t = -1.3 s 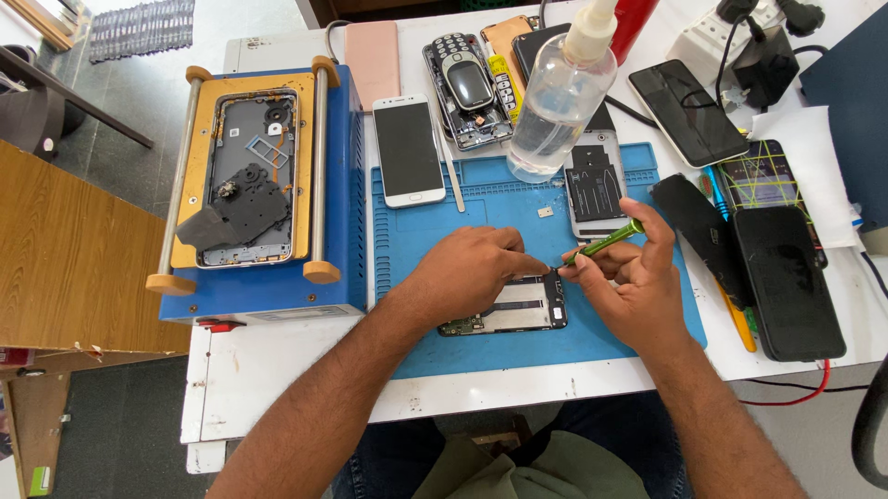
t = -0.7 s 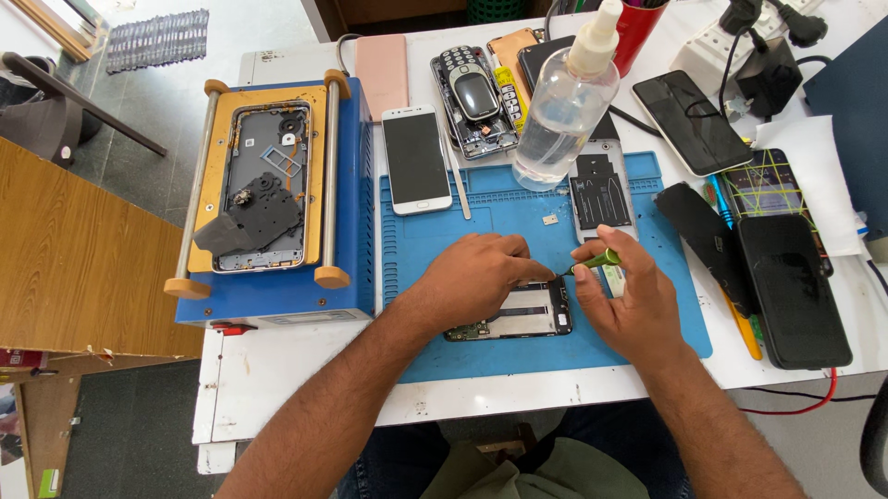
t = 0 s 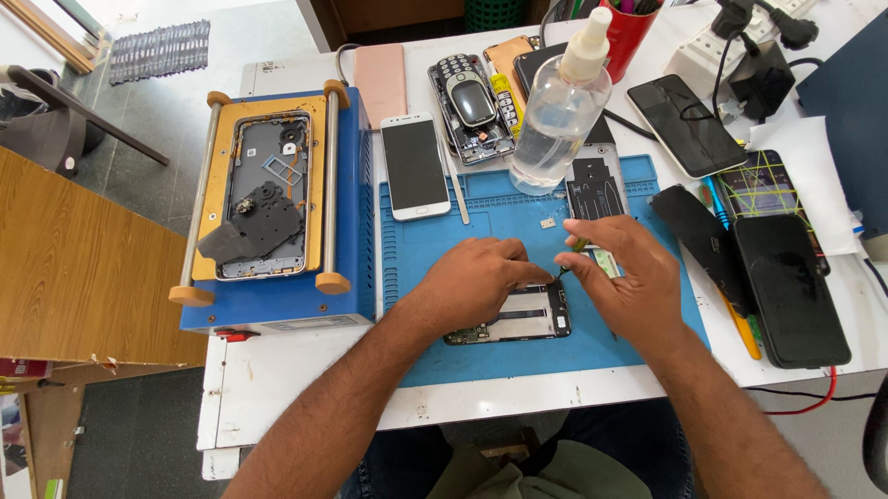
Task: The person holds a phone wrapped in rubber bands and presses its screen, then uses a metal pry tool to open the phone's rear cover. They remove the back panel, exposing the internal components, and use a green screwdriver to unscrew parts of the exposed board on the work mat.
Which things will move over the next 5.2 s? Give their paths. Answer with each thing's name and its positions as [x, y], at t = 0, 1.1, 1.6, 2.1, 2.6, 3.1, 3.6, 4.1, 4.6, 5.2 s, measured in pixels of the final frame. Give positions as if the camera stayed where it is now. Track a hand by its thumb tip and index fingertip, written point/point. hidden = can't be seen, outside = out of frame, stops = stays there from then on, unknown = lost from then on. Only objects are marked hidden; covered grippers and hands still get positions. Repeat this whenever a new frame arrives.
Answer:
green screwdriver: [574, 251] [586, 250] [586, 250] [601, 244] [622, 282] [628, 288] outside [868, 286] [872, 444] hidden
large black smartphone: [791, 290] [791, 290] [791, 290] [791, 290] [791, 290] [791, 290] [791, 290] [787, 283] [811, 471] hidden
left hand: [514, 285]/[549, 280] [513, 283]/[550, 282] [538, 291]/[548, 281] [537, 292]/[545, 280] [543, 316]/[559, 300] [558, 324]/[562, 319] [564, 331]/[564, 324] [563, 319]/[562, 311] [557, 317]/[557, 310] [553, 317]/[553, 310]
right hand: [562, 265]/[572, 223] [576, 262]/[586, 215] [569, 261]/[578, 212] [582, 265]/[635, 191] [597, 301]/[660, 228] [605, 304]/[671, 238] [830, 300]/[841, 275] [758, 325]/[847, 298] outside/[792, 435] [672, 357]/[692, 356]

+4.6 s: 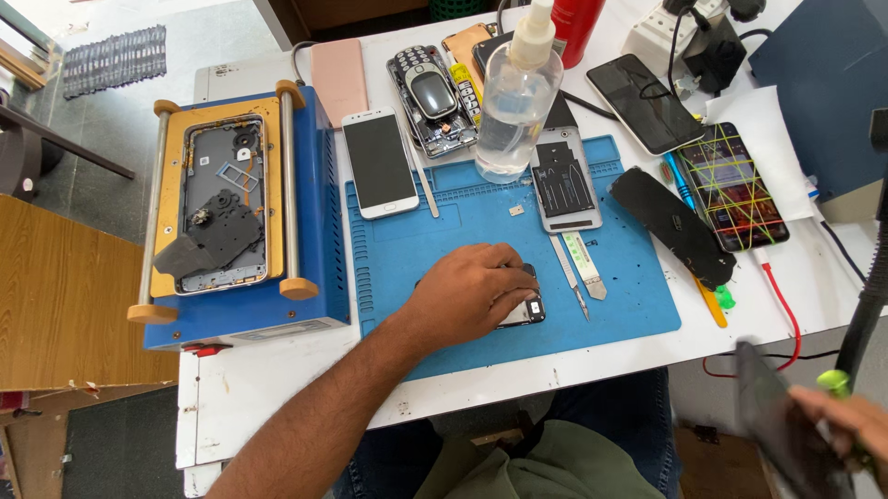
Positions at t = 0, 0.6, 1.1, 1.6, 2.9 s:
green screwdriver: [838, 394] hidden hidden hidden [671, 407]
left hand: [531, 299]/[530, 292] [527, 298]/[526, 291] [516, 280]/[519, 271] [514, 282]/[517, 272] [502, 273]/[497, 266]
right hand: [780, 453]/[766, 393] [649, 329]/[669, 325] [700, 316]/[734, 295] [668, 365]/[715, 337] [660, 428]/[627, 380]

